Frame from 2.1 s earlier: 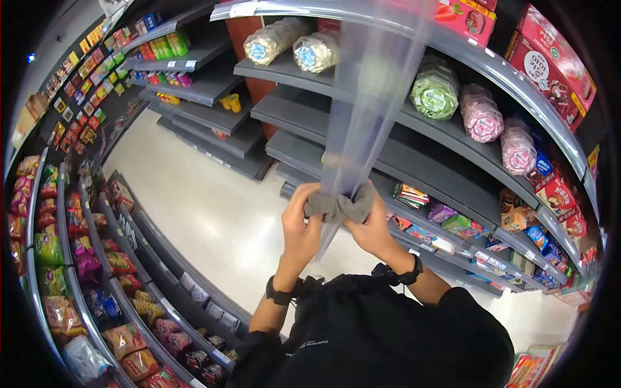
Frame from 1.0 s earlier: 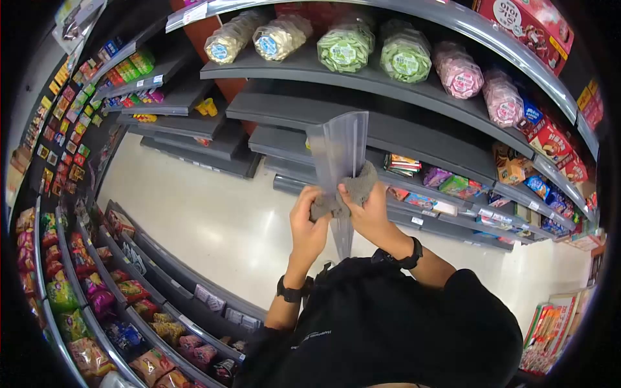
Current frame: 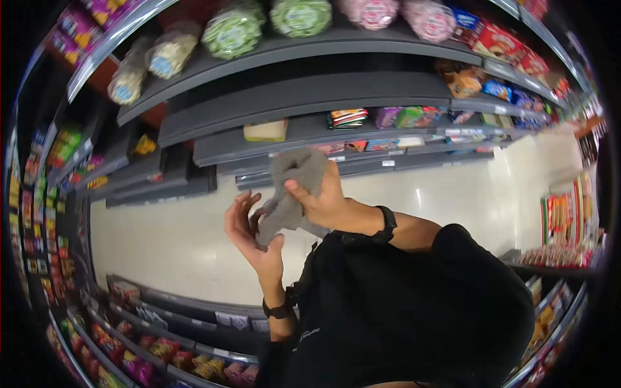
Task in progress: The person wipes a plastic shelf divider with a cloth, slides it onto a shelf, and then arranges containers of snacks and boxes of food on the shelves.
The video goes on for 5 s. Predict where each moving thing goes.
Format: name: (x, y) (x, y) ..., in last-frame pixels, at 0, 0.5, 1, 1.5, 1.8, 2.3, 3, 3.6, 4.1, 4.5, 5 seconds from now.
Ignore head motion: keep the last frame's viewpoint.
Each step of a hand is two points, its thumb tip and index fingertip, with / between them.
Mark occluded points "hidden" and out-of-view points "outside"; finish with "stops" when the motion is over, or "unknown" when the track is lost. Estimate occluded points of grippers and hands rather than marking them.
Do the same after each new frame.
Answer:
gray cloth: (291, 192) (405, 111) (425, 186) (409, 170) (422, 86) (399, 80) (399, 80) (399, 80) hidden hidden hidden
long clear plastic shelf divider: (312, 227) (307, 176) (310, 186) (379, 182) (365, 204) (301, 214) (175, 210) (176, 171) (160, 166) (185, 156) (197, 145)
left hand: (278, 221)/(245, 204) (325, 205)/(324, 193) (239, 179)/(271, 170) (288, 162)/(334, 167) (263, 244)/(306, 225) (216, 253)/(255, 229) (142, 216)/(151, 206) (146, 179)/(156, 177) (136, 181)/(142, 175) (127, 171)/(133, 164) (126, 164)/(129, 163)
right hand: (279, 183)/(283, 172) (446, 96)/(442, 89) (424, 157)/(415, 158) (406, 172)/(401, 170) (424, 73)/(424, 80) (350, 140)/(345, 136) (261, 189)/(265, 183) (203, 166)/(212, 169) (189, 161)/(190, 155) (187, 159)/(189, 156) (196, 156)/(200, 154)

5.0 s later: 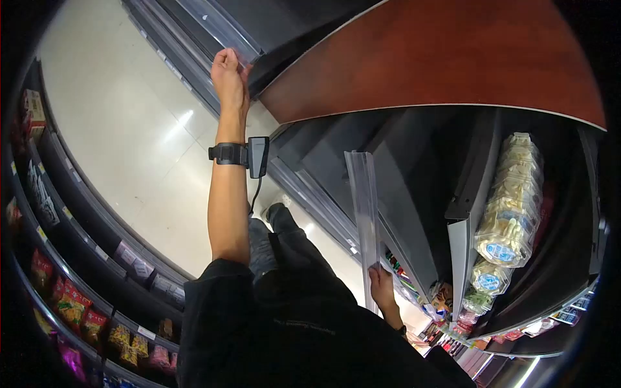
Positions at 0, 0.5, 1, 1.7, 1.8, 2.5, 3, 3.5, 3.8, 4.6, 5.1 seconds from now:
long clear plastic shelf divider: (367, 233) (376, 229) (371, 236) (354, 215) (351, 212) (329, 185) (263, 216) (314, 212) (345, 225) (371, 206) (373, 199)
left hand: (229, 49)/(236, 51) (234, 39)/(242, 39) (257, 92)/(264, 84) (268, 158)/(278, 150) (268, 173)/(279, 162) (281, 167)/(282, 169) (199, 174)/(219, 172) (285, 177)/(293, 183) (328, 209)/(328, 206) (369, 202)/(352, 192) (361, 190)/(345, 186)
right hand: (369, 271)/(370, 269) (370, 268)/(368, 270) (349, 263)/(351, 261) (321, 250)/(326, 243) (324, 246)/(333, 241) (351, 230)/(353, 229) (315, 251)/(320, 253) (331, 248)/(348, 238) (357, 244)/(366, 236) (390, 211)/(396, 214) (385, 211)/(391, 213)

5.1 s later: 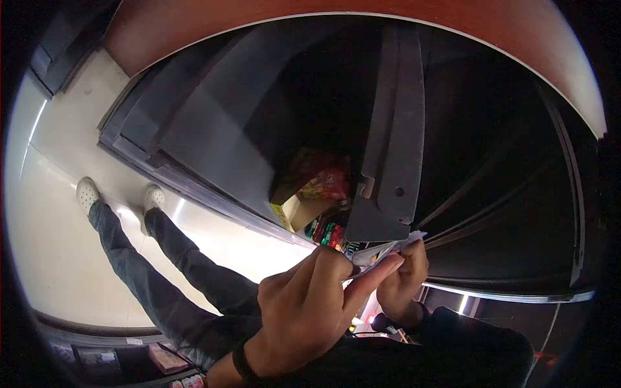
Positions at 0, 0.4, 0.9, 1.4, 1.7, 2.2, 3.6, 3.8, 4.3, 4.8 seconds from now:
long clear plastic shelf divider: (380, 254) (368, 263) (327, 301) (331, 297) (333, 292) (394, 286) (365, 303) (356, 318) (361, 270) (370, 254)
left hand: (388, 270)/(346, 272) (364, 274)/(331, 265) (392, 329)/(378, 329) (410, 330)/(402, 313) (429, 344)/(404, 317) (385, 290)/(371, 278) (366, 303)/(347, 297) (358, 318)/(346, 320) (371, 305)/(349, 300) (380, 276)/(350, 267)
right hand: (384, 252)/(390, 251) (350, 268)/(360, 265) (355, 291)/(345, 282) (349, 306)/(356, 289) (368, 299)/(366, 289) (395, 270)/(386, 268) (372, 299)/(370, 278) (350, 297)/(346, 289) (388, 275)/(380, 275) (403, 250)/(397, 248)

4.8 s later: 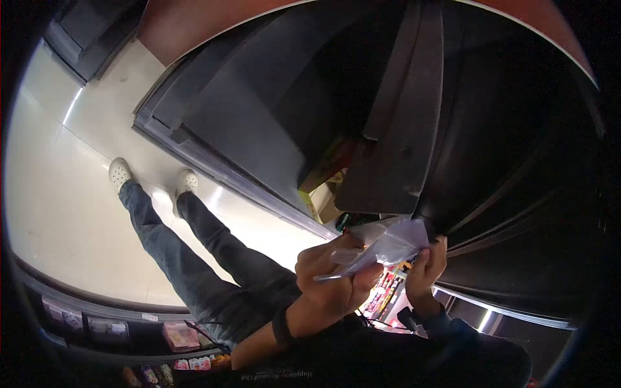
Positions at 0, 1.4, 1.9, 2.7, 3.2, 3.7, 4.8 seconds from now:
long clear plastic shelf divider: (388, 245) (417, 235) (413, 240) (430, 249) (431, 252) (383, 189) (306, 167)
left hand: (389, 266)/(359, 253) (382, 259)/(370, 243) (390, 253)/(358, 227) (353, 215)/(366, 205) (371, 212)/(373, 206) (368, 235)/(364, 206) (346, 221)/(342, 221)
right hand: (425, 247)/(420, 245) (389, 252)/(442, 199) (378, 254)/(442, 216) (385, 251)/(445, 210) (382, 250)/(442, 214) (387, 238)/(418, 220) (385, 232)/(410, 222)

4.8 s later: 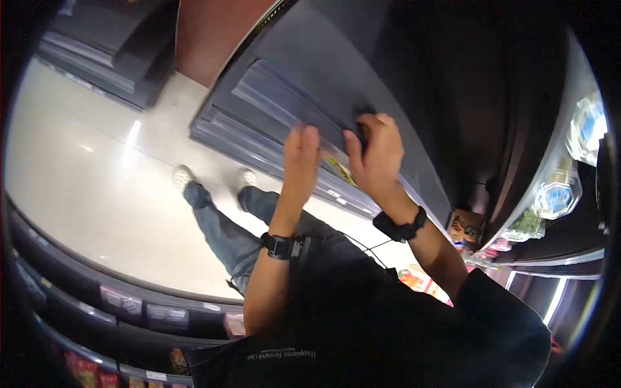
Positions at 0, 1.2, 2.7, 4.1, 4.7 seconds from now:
gray cloth: hidden (442, 216) (440, 215) (453, 223) hidden
long clear plastic shelf divider: (330, 136) (394, 189) (398, 195) (400, 197) (412, 192)
left hand: (312, 129)/(318, 136) (342, 181)/(331, 185) (448, 216)/(449, 212) (441, 234)/(444, 232) (440, 230)/(442, 228)
right hand: (349, 133)/(364, 119) (352, 308)/(349, 307) (439, 244)/(433, 241) (440, 239)/(436, 239) (436, 235)/(434, 236)

